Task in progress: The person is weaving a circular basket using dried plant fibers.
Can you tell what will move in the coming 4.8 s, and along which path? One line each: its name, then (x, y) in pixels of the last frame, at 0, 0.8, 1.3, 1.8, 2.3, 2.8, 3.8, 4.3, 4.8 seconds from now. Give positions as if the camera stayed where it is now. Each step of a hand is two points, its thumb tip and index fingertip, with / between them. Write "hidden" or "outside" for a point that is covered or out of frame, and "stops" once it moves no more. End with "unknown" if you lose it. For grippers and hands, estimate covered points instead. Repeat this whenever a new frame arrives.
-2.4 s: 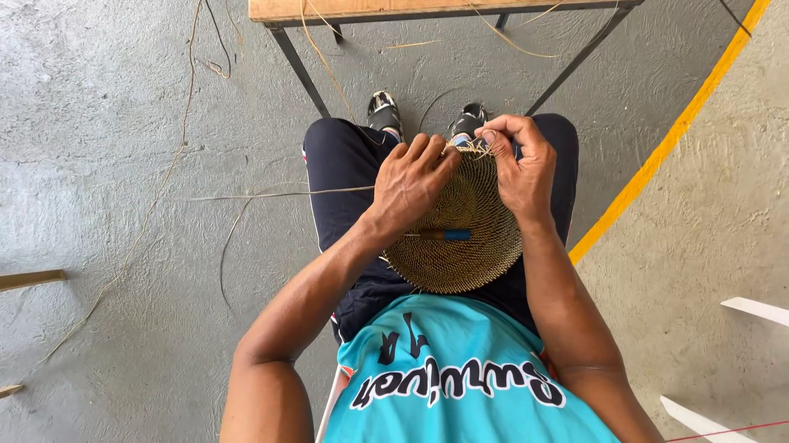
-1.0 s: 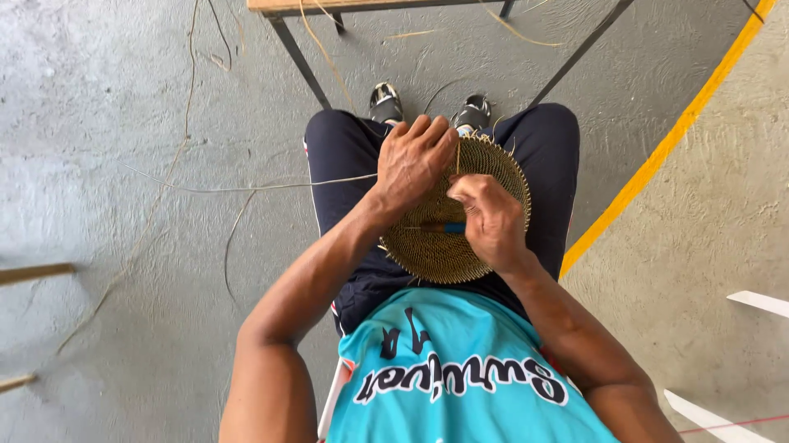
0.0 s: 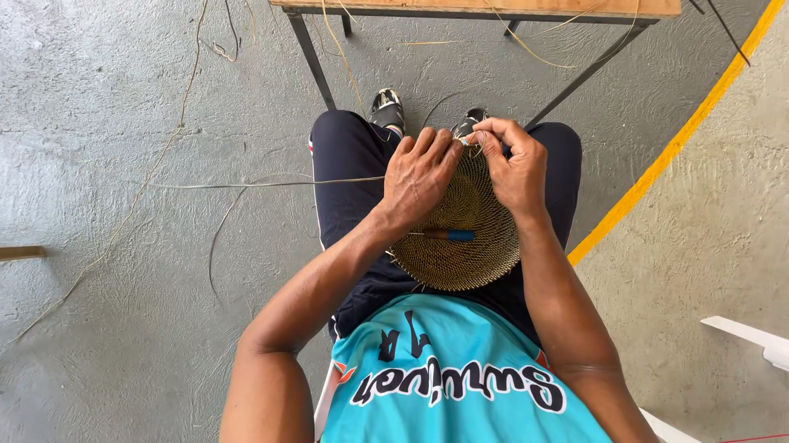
long dark fiber strand: (271, 183) (268, 184) (258, 184) (257, 195) (254, 193) (256, 187) (258, 183) (276, 179) (277, 173)
right hand: (479, 131)/(479, 125) (468, 159)/(473, 144) (464, 166)/(473, 167) (468, 161)/(472, 157) (479, 121)/(481, 114) (475, 126)/(473, 118) (465, 136)/(467, 135) (467, 152)/(465, 135) (473, 138)/(478, 135)

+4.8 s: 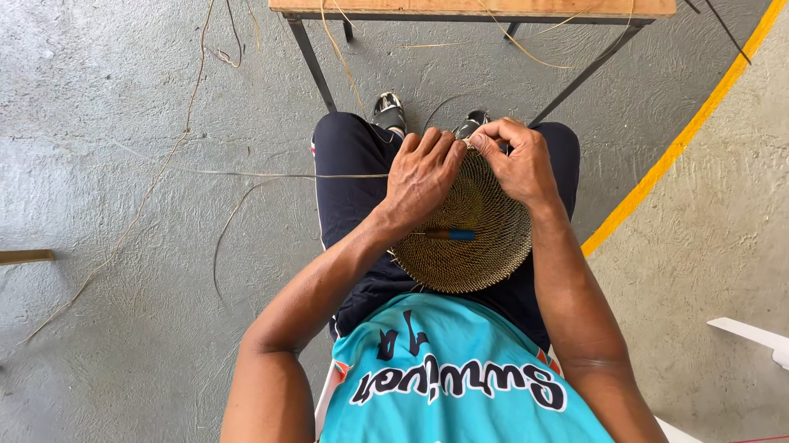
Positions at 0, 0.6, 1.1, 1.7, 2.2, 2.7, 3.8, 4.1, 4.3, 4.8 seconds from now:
round woven basket: (460, 220) (462, 220) (461, 221) (460, 219) (459, 222) (463, 217) (457, 240) stops
long dark fiber strand: (277, 175) (260, 178) (275, 175) (247, 190) (243, 197) (248, 198) (249, 149) (211, 128) (207, 155) (194, 77)
left hand: (455, 159)/(458, 143) (455, 159)/(458, 144) (453, 159)/(457, 142) (447, 161)/(451, 139) (449, 158)/(446, 147) (429, 164)/(428, 140) (429, 183)/(416, 180) (419, 195)/(420, 181) (414, 191)/(421, 175) (420, 166)/(409, 151)
right hand: (471, 138)/(476, 135) (472, 143)/(471, 143) (463, 143)/(469, 141) (459, 155)/(464, 147) (462, 176)/(468, 173) (500, 161)/(504, 147) (481, 180)/(479, 171) (484, 179)/(482, 167) (473, 182)/(463, 169) (471, 180)/(454, 167)

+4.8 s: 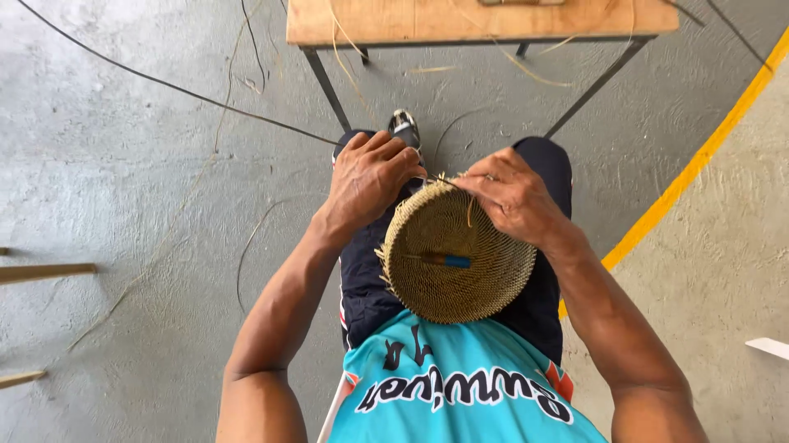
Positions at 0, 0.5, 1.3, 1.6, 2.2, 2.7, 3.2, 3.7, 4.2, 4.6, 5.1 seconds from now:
round woven basket: (460, 250) (463, 247) (460, 243) (459, 247) (466, 245) (466, 236) (462, 234) (467, 233) stops
long dark fiber strand: (216, 103) (243, 89) (218, 177) (243, 139) (277, 157) (291, 181) (245, 163) (251, 163) (253, 154) stops
left hand: (423, 177)/(412, 164) (431, 182)/(417, 167) (440, 179)/(420, 171) (437, 192)/(426, 185) (458, 196)/(445, 173) (458, 185)/(458, 171) (462, 183)/(468, 163) (468, 174)/(473, 161) stops
right hand: (474, 189)/(455, 177) (467, 187)/(452, 175) (463, 182)/(454, 171) (461, 190)/(453, 177) (493, 193)/(499, 170) (487, 183)/(491, 171) (478, 184)/(486, 175) (501, 146)/(523, 127) (498, 149)/(502, 141) (492, 157)/(493, 148) (493, 157)/(492, 151)

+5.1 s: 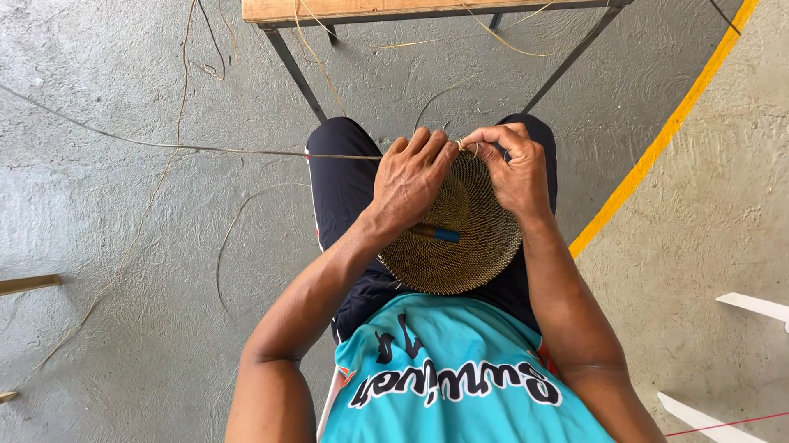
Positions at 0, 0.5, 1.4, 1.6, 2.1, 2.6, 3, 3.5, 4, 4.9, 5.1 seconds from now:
blue-handled awl: (434, 231) (434, 231) (440, 198) (437, 197) (436, 199) (437, 199) (434, 200) (436, 206) (432, 202) stops
long dark fiber strand: (216, 149) (239, 148) (235, 162) (233, 170) (225, 168) (229, 169) (227, 167) (225, 171) (226, 168) (232, 178) (217, 174)
left hand: (446, 161)/(451, 145) (438, 147)/(444, 131) (444, 151)/(446, 129) (447, 153)/(446, 127) (445, 160)/(444, 131) (443, 153)/(441, 132) (445, 156)/(440, 134) (438, 154)/(441, 135) stops
right hand: (471, 143)/(469, 137) (572, 112)/(563, 109) (444, 183)/(440, 176) (445, 181)/(437, 176) (445, 182)/(436, 182) (444, 182)/(433, 182) (444, 183)/(434, 183) (443, 193)/(434, 193) (438, 191)/(431, 190) stops

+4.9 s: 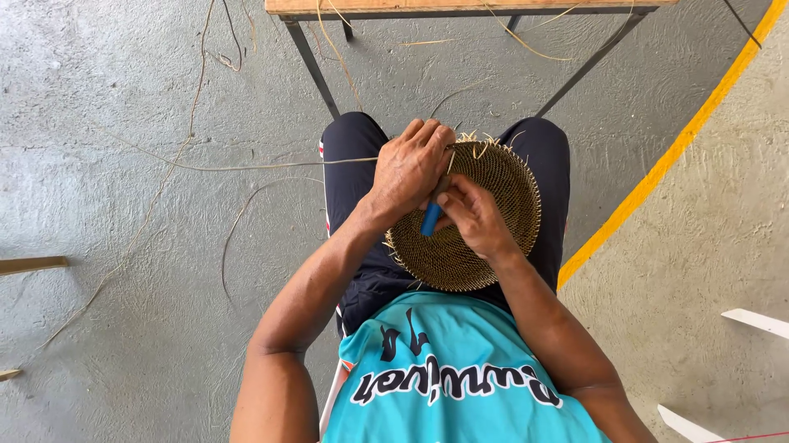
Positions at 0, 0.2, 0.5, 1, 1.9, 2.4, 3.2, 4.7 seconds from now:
blue-handled awl: (435, 206) (436, 201) (438, 199) (439, 227) stops
long dark fiber strand: (240, 167) (226, 163) (237, 168) (265, 155) (252, 176) (233, 179) (238, 173) (338, 134)
left hand: (451, 151)/(447, 139) (452, 152)/(446, 139) (455, 155)/(447, 142) (455, 150)/(454, 135) (452, 157)/(455, 141) (450, 160)/(453, 142) (451, 155)/(465, 128) (457, 150)/(460, 134)
right hand: (441, 194)/(433, 192) (442, 190)/(433, 188) (449, 185)/(441, 182) (470, 160)/(484, 140) (477, 132)/(475, 124) (471, 142)/(467, 134) (462, 168)/(464, 165) (474, 157)/(484, 143)

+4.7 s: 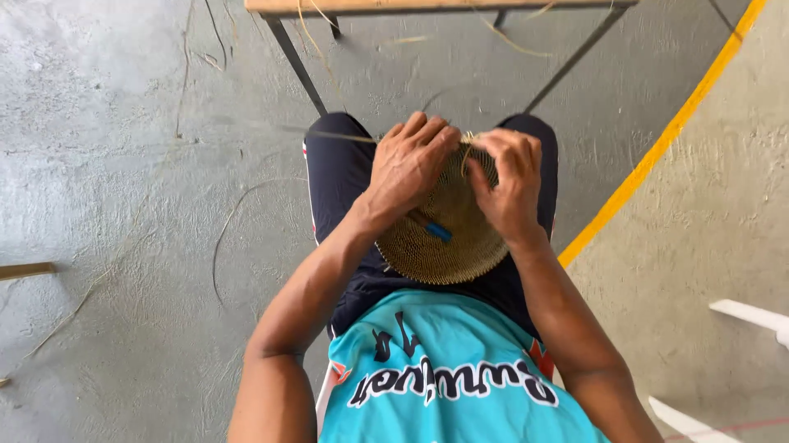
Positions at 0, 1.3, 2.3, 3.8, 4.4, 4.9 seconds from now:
long dark fiber strand: (333, 135) (208, 129) (207, 129) (228, 123) (274, 152) (251, 143)
left hand: (452, 150)/(454, 134) (469, 156)/(457, 145) (453, 165)/(475, 136) (447, 137)/(448, 126) (443, 147)/(442, 135) (451, 148)/(444, 137)
right hand: (469, 157)/(478, 143) (473, 143)/(478, 124) (472, 147)/(470, 135) (459, 141)/(469, 132) (456, 142)/(463, 137) (456, 143)/(461, 139)

